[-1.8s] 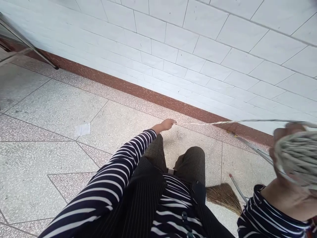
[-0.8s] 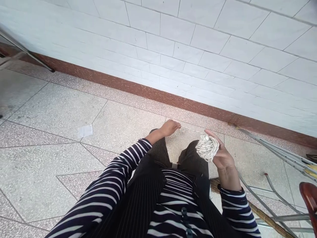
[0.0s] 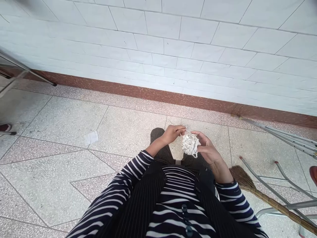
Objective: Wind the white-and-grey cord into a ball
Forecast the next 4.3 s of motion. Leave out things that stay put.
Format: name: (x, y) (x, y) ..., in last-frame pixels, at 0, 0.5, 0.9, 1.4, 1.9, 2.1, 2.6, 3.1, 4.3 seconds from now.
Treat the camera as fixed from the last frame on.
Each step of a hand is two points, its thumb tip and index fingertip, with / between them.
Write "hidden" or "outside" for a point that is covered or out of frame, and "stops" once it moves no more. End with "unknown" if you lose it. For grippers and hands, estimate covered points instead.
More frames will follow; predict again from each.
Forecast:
white-and-grey cord ball: (191, 144) (197, 141) (201, 141) (208, 137) (210, 124) (203, 120) (192, 143) (224, 130) (293, 140)
left hand: (185, 130)/(185, 135) (180, 132)/(183, 135) (183, 135)/(185, 138) (184, 144)/(183, 144) (179, 144)/(178, 149) (180, 143)/(176, 148) (186, 131)/(185, 134) (177, 126)/(175, 131) (179, 127)/(179, 130)
right hand: (194, 149)/(192, 132) (199, 144)/(198, 131) (204, 144)/(203, 130) (210, 140)/(211, 135) (209, 127)/(212, 123) (200, 121)/(206, 115) (192, 147)/(190, 134) (227, 138)/(228, 123) outside/(288, 119)

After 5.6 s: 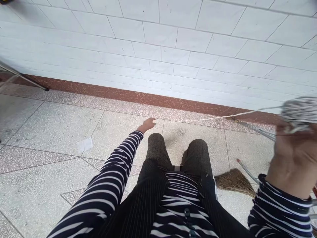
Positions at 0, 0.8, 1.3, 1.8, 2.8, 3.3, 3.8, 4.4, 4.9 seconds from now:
white-and-grey cord ball: (300, 112) (243, 106) (298, 106) (258, 110) (218, 116) (210, 115) (192, 132) (193, 138) (205, 117)
left hand: (157, 123)/(157, 120) (175, 125)/(175, 129) (178, 107)/(181, 110) (179, 132)/(180, 129) (187, 125)/(189, 121) (189, 136)/(191, 140) (186, 132)/(184, 135) (186, 130)/(186, 133) (187, 133)/(188, 138)
right hand: (307, 118)/outside (246, 114)/(253, 101) (306, 118)/outside (267, 120)/(263, 101) (217, 123)/(218, 111) (209, 119)/(213, 108) (193, 136)/(191, 127) (193, 142)/(192, 132) (205, 119)/(210, 115)

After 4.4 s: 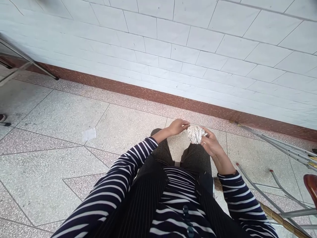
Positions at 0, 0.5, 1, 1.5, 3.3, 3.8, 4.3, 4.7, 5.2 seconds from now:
white-and-grey cord ball: (196, 134) (209, 114) (204, 116) (197, 137) (257, 128) (263, 122) (215, 112) (260, 108) (284, 109)
left hand: (189, 126)/(189, 129) (190, 129)/(191, 134) (191, 132)/(192, 136) (189, 126)/(189, 130) (170, 125)/(174, 124) (168, 121)/(171, 121) (193, 127)/(194, 120) (183, 130)/(185, 131) (178, 127)/(174, 132)
right hand: (196, 137)/(196, 128) (210, 115)/(215, 112) (204, 119)/(206, 111) (199, 141)/(198, 129) (262, 133)/(261, 115) (268, 125)/(272, 110) (219, 116)/(225, 103) (262, 114)/(267, 103) (291, 116)/(296, 104)

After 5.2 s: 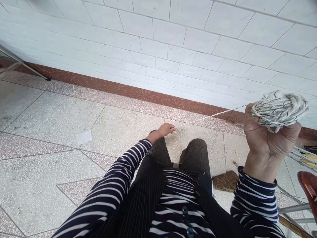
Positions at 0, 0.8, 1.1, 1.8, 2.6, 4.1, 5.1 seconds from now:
white-and-grey cord ball: (279, 110) (215, 111) (223, 112) (276, 110) (212, 113) (308, 107) (198, 139)
left hand: (176, 129)/(172, 133) (192, 127)/(193, 119) (192, 128)/(190, 132) (172, 120)/(173, 121) (191, 116)/(193, 110) (161, 69)/(163, 75) (184, 141)/(183, 147)
right hand: (286, 117)/(291, 106) (220, 115)/(221, 104) (228, 115)/(232, 104) (285, 118)/(287, 105) (215, 116)/(217, 103) outside (202, 140)/(203, 136)

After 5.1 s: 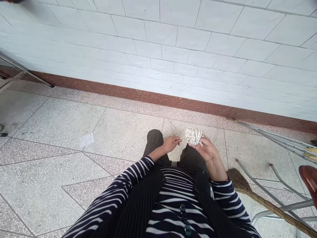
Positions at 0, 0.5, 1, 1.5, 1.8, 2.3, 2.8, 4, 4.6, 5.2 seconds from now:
white-and-grey cord ball: (194, 136) (188, 142) (193, 141) (182, 157) (186, 155) (183, 147) (194, 136) (227, 128) (213, 126) (214, 123)
left hand: (181, 140)/(180, 145) (174, 151)/(173, 155) (181, 158)/(178, 159) (177, 147)/(176, 150) (174, 149)/(174, 151) (179, 156)/(176, 158) (178, 148)/(177, 153) (175, 123)/(176, 128) (176, 123)/(178, 121) (177, 129)/(180, 131)
right hand: (196, 137)/(198, 133) (195, 144)/(192, 141) (192, 145)/(194, 137) (186, 161)/(180, 153) (188, 159)/(184, 148) (183, 150)/(184, 143) (193, 137)/(196, 132) (233, 130)/(227, 120) (215, 128)/(214, 119) (218, 126)/(219, 120)

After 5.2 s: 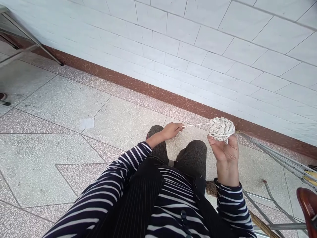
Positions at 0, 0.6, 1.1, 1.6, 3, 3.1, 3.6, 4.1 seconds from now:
white-and-grey cord ball: (221, 129) (266, 146) (300, 168) (299, 160) (218, 125) (224, 124) (283, 139) (227, 134)
left hand: (181, 128)/(183, 130) (168, 100)/(168, 104) (163, 84)/(162, 88) (168, 47)/(172, 52) (195, 135)/(194, 139) (188, 134)/(187, 139) (179, 119)/(178, 122) (187, 121)/(190, 114)
right hand: (227, 132)/(227, 126) (287, 159)/(272, 136) outside/(313, 151) outside/(315, 157) unknown

